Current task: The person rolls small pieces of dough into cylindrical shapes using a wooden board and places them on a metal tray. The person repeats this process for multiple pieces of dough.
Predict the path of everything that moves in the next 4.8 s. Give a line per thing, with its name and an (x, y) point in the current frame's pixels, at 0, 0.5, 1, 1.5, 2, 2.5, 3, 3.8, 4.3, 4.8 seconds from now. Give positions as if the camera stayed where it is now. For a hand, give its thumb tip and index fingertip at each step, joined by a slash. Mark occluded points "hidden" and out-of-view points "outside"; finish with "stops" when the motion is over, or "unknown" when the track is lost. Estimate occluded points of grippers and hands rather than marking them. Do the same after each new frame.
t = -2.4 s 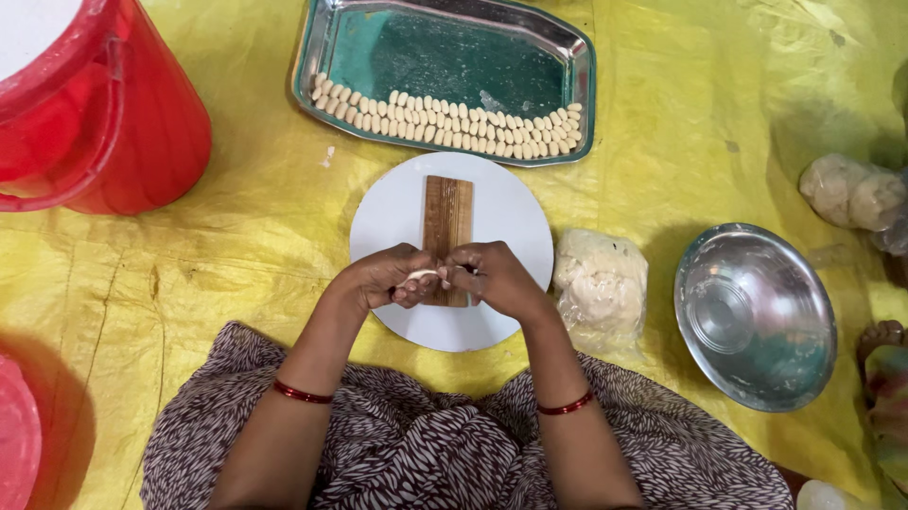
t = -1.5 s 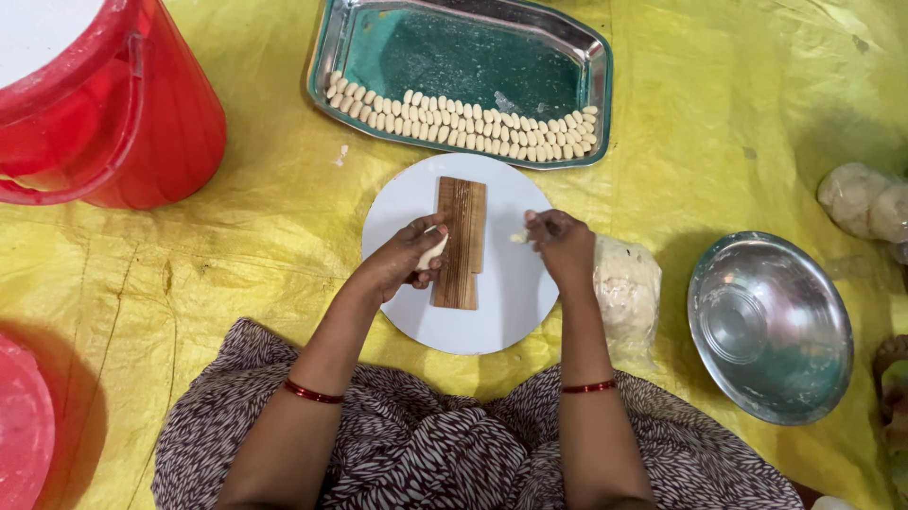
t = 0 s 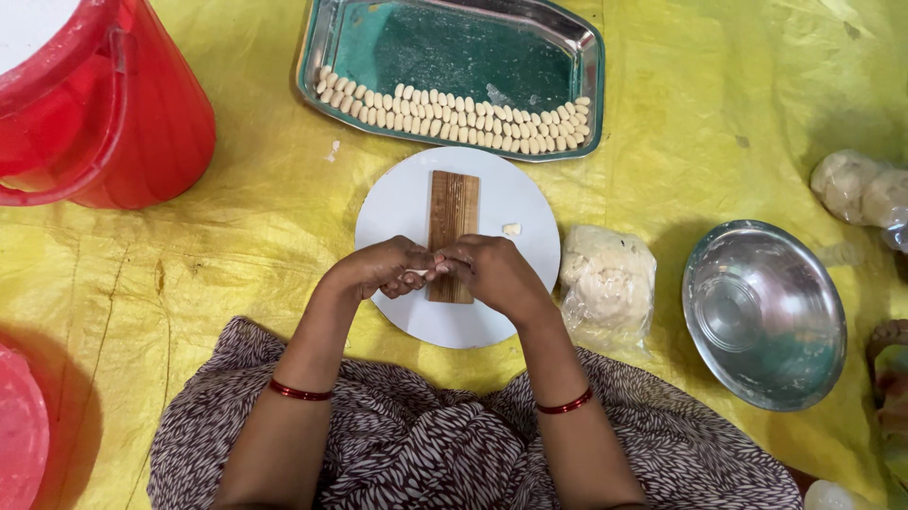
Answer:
pale dough strip: (418, 272) (391, 230) (426, 249) (421, 267) (420, 269) (433, 252) (427, 245) (443, 262) (430, 265) (402, 221)
small dough piece: hidden (536, 205) (505, 215) stops
small dough piece: hidden hidden hidden hidden (447, 258) (487, 234) (518, 215) stops
left hand: (440, 259)/(425, 279) (406, 205)/(403, 228) (440, 230)/(440, 217) (450, 252)/(446, 255) (443, 249)/(428, 271) (440, 236)/(430, 259) (440, 226)/(440, 222) (456, 250)/(443, 277) (444, 251)/(434, 272) (408, 203)/(407, 226)
right hand: (447, 265)/(442, 255) (557, 198)/(530, 213) (520, 206)/(519, 213) (443, 259)/(438, 243) (452, 265)/(442, 246) (487, 230)/(481, 243) (526, 219)/(539, 223) (454, 251)/(453, 244) (455, 260)/(452, 250) (553, 208)/(538, 222)

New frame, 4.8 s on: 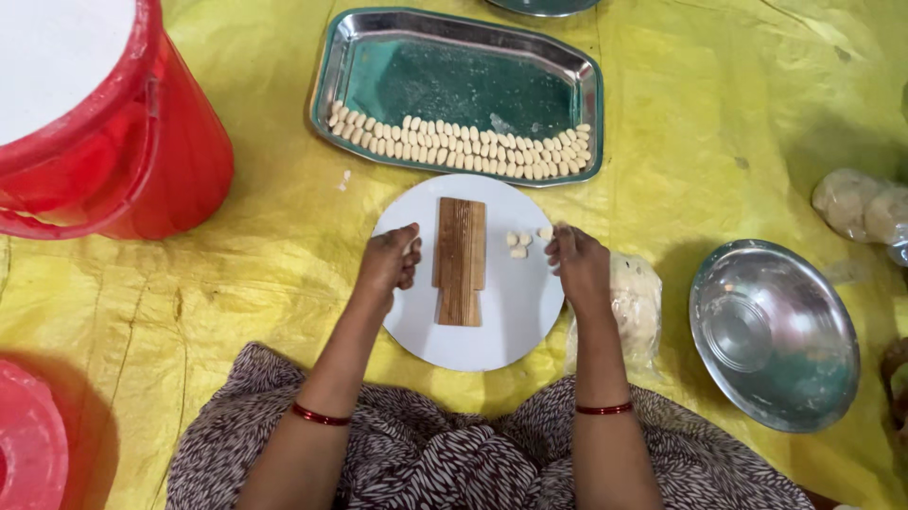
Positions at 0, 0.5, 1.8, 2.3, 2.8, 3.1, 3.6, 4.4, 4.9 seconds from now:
pale dough strip: (410, 245) (447, 261) (433, 289) (445, 270) (451, 282) (448, 285) (443, 289) (440, 249) (462, 272)
small dough piece: (545, 232) hidden (533, 255) stops
left hand: (416, 227)/(415, 250) (450, 248)/(436, 232) (454, 281)/(437, 296) (453, 254)/(462, 264) (462, 268)/(456, 248) (462, 270)/(459, 287) (457, 275)/(444, 296) (448, 248)/(456, 264) (468, 265)/(455, 239)
right hand: (558, 230)/(543, 244) (527, 244)/(527, 236) (463, 293)/(464, 293) (542, 242)/(553, 245) (484, 266)/(479, 247) (460, 281)/(451, 263) (470, 280)/(461, 267) (569, 236)/(568, 236) (511, 259)/(504, 237)

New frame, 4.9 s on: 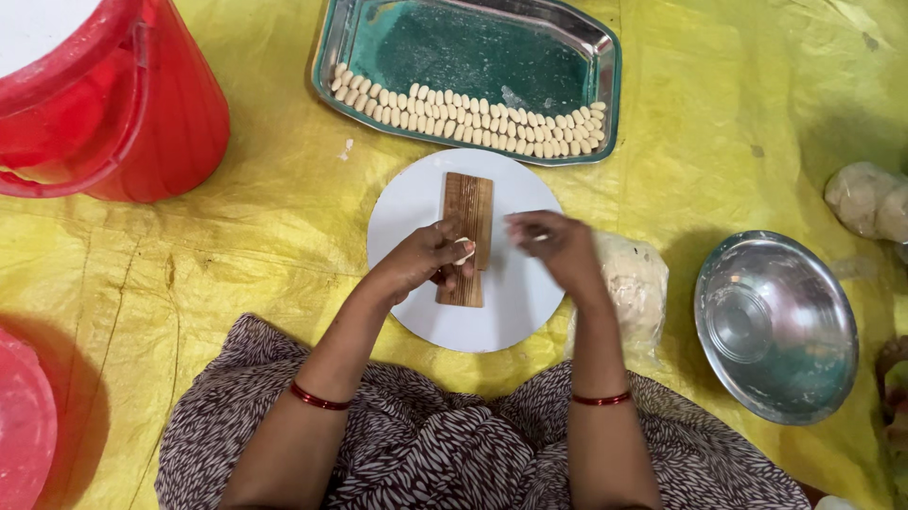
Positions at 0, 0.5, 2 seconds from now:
pale dough strip: (464, 251) (453, 270) (450, 218)
left hand: (471, 244)/(458, 217) (467, 256)/(459, 282) (441, 209)/(462, 215)
right hand: (515, 240)/(509, 217) (467, 263)/(460, 249) (551, 218)/(562, 234)

